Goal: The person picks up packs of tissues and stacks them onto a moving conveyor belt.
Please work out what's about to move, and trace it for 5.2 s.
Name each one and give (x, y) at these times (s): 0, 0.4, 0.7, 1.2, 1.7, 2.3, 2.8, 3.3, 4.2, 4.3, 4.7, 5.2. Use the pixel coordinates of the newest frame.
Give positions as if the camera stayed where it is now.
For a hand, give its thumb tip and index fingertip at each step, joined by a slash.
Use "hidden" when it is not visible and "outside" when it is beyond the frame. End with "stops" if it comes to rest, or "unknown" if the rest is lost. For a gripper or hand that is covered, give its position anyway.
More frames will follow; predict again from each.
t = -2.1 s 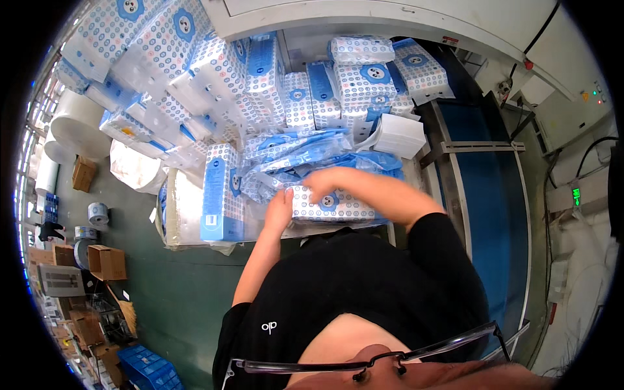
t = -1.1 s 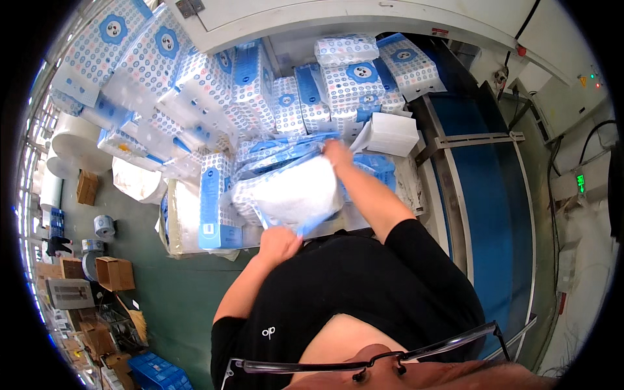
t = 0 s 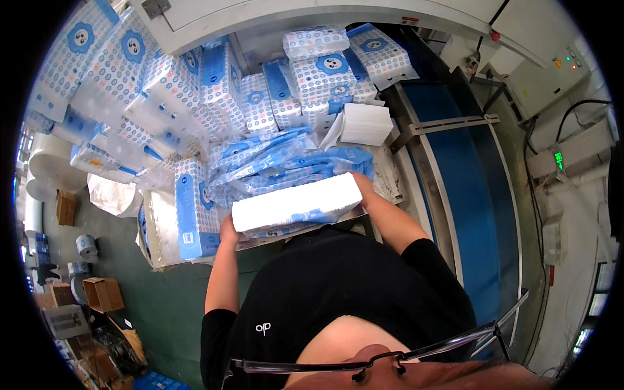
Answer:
white tissue stack: (296, 204) (300, 210) (298, 214) (283, 210) (281, 213) (278, 215) (273, 216) (274, 216) (276, 225) (276, 228) (284, 210) (294, 209)
blue patterned plastic wrapper: (297, 220) (308, 228) (284, 188) (284, 173) (275, 178) stops
small bundle of white tissues: hidden hidden hidden hidden hidden (334, 195) (370, 178) (365, 155) stops
left hand: (240, 217)/(238, 216) (236, 212)/(244, 214) (254, 215)/(248, 209) (236, 217)/(220, 211) (292, 208)/(288, 200) (339, 209)/(336, 202) (326, 210)/(324, 205) (298, 199)/(291, 192) (224, 236)/(228, 244) (226, 236)/(229, 241) (254, 245)/(238, 226) (256, 228)/(242, 211)
right hand: (340, 181)/(341, 181) (340, 177)/(338, 181) (325, 181)/(327, 167) (337, 170)/(331, 175) (331, 195)/(334, 199) (335, 203)/(340, 196) (389, 181)/(390, 173) (337, 197)/(338, 194) (319, 209)/(327, 196) (322, 202)/(332, 191) (330, 215)/(338, 183) (338, 197)/(340, 173)

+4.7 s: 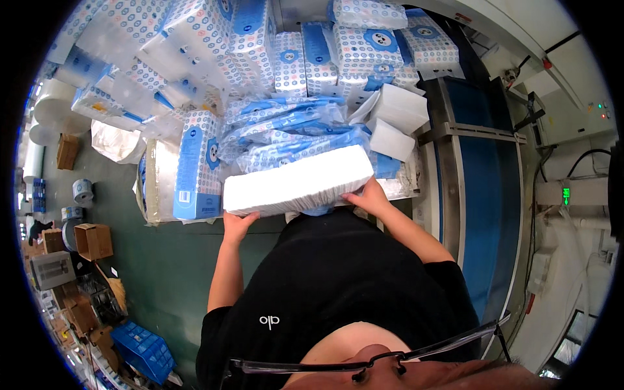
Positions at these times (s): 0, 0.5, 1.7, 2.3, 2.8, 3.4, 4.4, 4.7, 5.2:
white tissue stack: (297, 182) (310, 184) (506, 197) (478, 248) (490, 292) hidden hidden hidden hidden
white tissue stack: (188, 37) (188, 37) (188, 37) (188, 37) (188, 37) (196, 22) (280, 181) (305, 170) (325, 172)
blue patterned plastic wrapper: (188, 37) (188, 37) (188, 37) (188, 37) (188, 37) (196, 22) (280, 181) (305, 170) (325, 172)
left hand: (259, 214)/(245, 191) (265, 198)/(252, 177) (490, 183)/(491, 140) (476, 236)/(462, 243) (359, 179)/(358, 161) (191, 49)/(179, 50) (197, 185)/(224, 167) (256, 168)/(253, 160) (287, 156)/(281, 141)
right hand: (344, 196)/(358, 163) (357, 179)/(364, 154) (504, 216)/(516, 216) (490, 234)/(504, 238) (489, 221)/(496, 216) (373, 174)/(376, 165) (339, 195)/(341, 137) (358, 181)/(340, 141) (302, 170)/(294, 157)

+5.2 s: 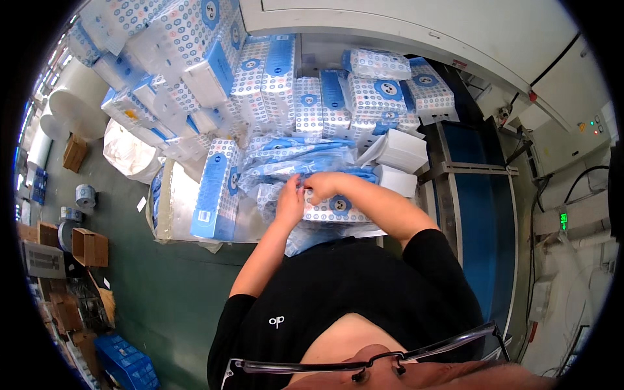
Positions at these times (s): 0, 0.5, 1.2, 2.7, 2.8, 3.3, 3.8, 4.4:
white tissue stack: (336, 206) (329, 209) (315, 197) (281, 216) (278, 216) (271, 218) (275, 223) (273, 223)
blue patterned plastic wrapper: (336, 206) (329, 209) (312, 180) (317, 183) (322, 183) (293, 148) (268, 184) (268, 184)
left hand: (302, 190)/(298, 176) (343, 222)/(332, 203) (305, 209)/(295, 198) (262, 203)/(249, 188) (315, 217)/(312, 203) (327, 223)/(322, 219) (323, 221)/(319, 196) (322, 221)/(316, 198)
right hand: (315, 204)/(308, 192) (365, 199)/(367, 197) (348, 151)/(348, 156) (332, 170)/(320, 178) (330, 170)/(320, 179) (326, 106)/(308, 106) (336, 187)/(340, 186) (319, 218)/(320, 219)

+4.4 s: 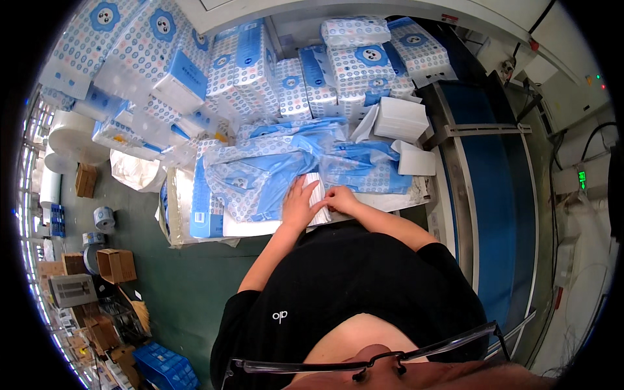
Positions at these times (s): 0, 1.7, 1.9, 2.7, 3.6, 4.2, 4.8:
small bundle of white tissues: (401, 119) (401, 119) (401, 119) (401, 119) (429, 108) (363, 184) (332, 201)
left hand: (324, 204)/(315, 182) (322, 203)/(321, 193) (324, 206)/(321, 200) (323, 207)/(319, 202) (325, 207)/(320, 201) (324, 209)/(322, 199) (319, 210)/(313, 187)
right hand: (323, 200)/(325, 202) (325, 223)/(319, 206) (336, 208)/(331, 194) (402, 111)/(398, 123) (440, 117)/(429, 101) (368, 184)/(374, 150) (322, 203)/(343, 169)

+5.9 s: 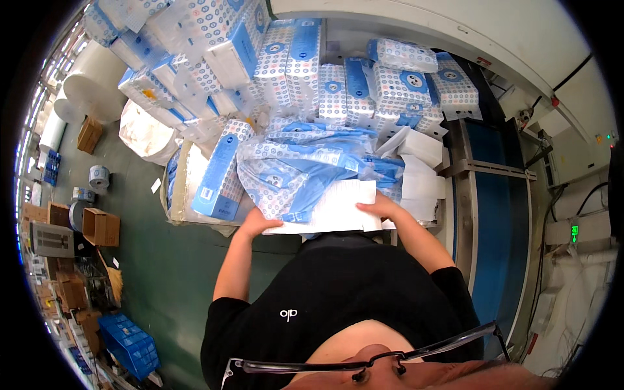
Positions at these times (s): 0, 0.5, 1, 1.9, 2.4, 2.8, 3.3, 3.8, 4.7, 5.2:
white tissue stack: (322, 210) (327, 208) (329, 203) (334, 202) (379, 161) (489, 193) (487, 237) (486, 282) hidden hidden
white tissue stack: (226, 34) (226, 34) (226, 34) (226, 34) (226, 34) (226, 34) hidden hidden outside (198, 61)
blue patterned plastic wrapper: (226, 34) (226, 34) (226, 34) (226, 34) (226, 34) (226, 34) hidden hidden outside (198, 61)
left hand: (279, 225)/(272, 205) (285, 220)/(268, 195) (280, 221)/(273, 204) (288, 215)/(282, 204) (337, 165)/(315, 131) (480, 177)/(482, 132) (480, 232)/(468, 214) (482, 245)/(472, 246) (214, 43)/(176, 50) (143, 138)/(139, 131)
right hand: (357, 206)/(363, 193) (373, 217)/(392, 179) (388, 173)/(387, 170) (365, 218)/(375, 200) (419, 186)/(450, 168) (500, 222)/(515, 223) (507, 243)/(512, 243) (504, 263)/(514, 265) (413, 193)/(417, 183) (392, 197)/(405, 175)

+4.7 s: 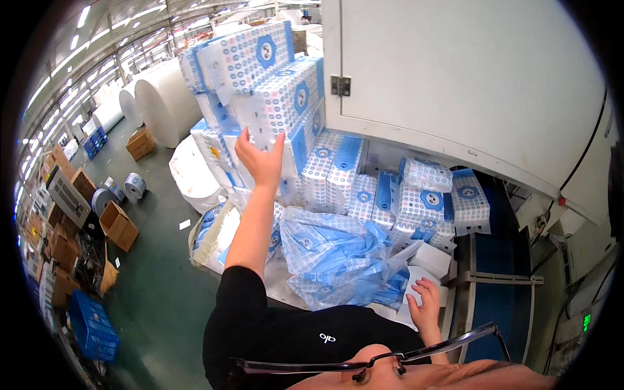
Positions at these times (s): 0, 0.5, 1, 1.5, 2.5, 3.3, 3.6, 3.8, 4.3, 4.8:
white tissue stack: (288, 99) (262, 150) (301, 254) (326, 289) (340, 293) (333, 285) (348, 278) (348, 280) (347, 288) (345, 304)
blue patterned plastic wrapper: (288, 99) (262, 150) (301, 254) (326, 289) (340, 293) (325, 293) (329, 284) (330, 285) (330, 307) (346, 279)
left hand: (277, 137)/(248, 132) (204, 188)/(202, 181) (238, 250)/(250, 242) (277, 268)/(278, 264) (357, 312)/(353, 296) (322, 326)/(316, 324) (295, 253)/(290, 251) (293, 259)/(291, 264) (298, 269)/(297, 274) (312, 283)/(304, 271)
right hand: (410, 297)/(415, 289) (390, 298)/(404, 281) (344, 297)/(376, 237) (369, 295)/(367, 272) (379, 298)/(383, 298) (374, 250)/(378, 250) (406, 279)/(402, 282) (394, 303)/(389, 306) (404, 290)/(394, 294) (384, 278)/(386, 277)

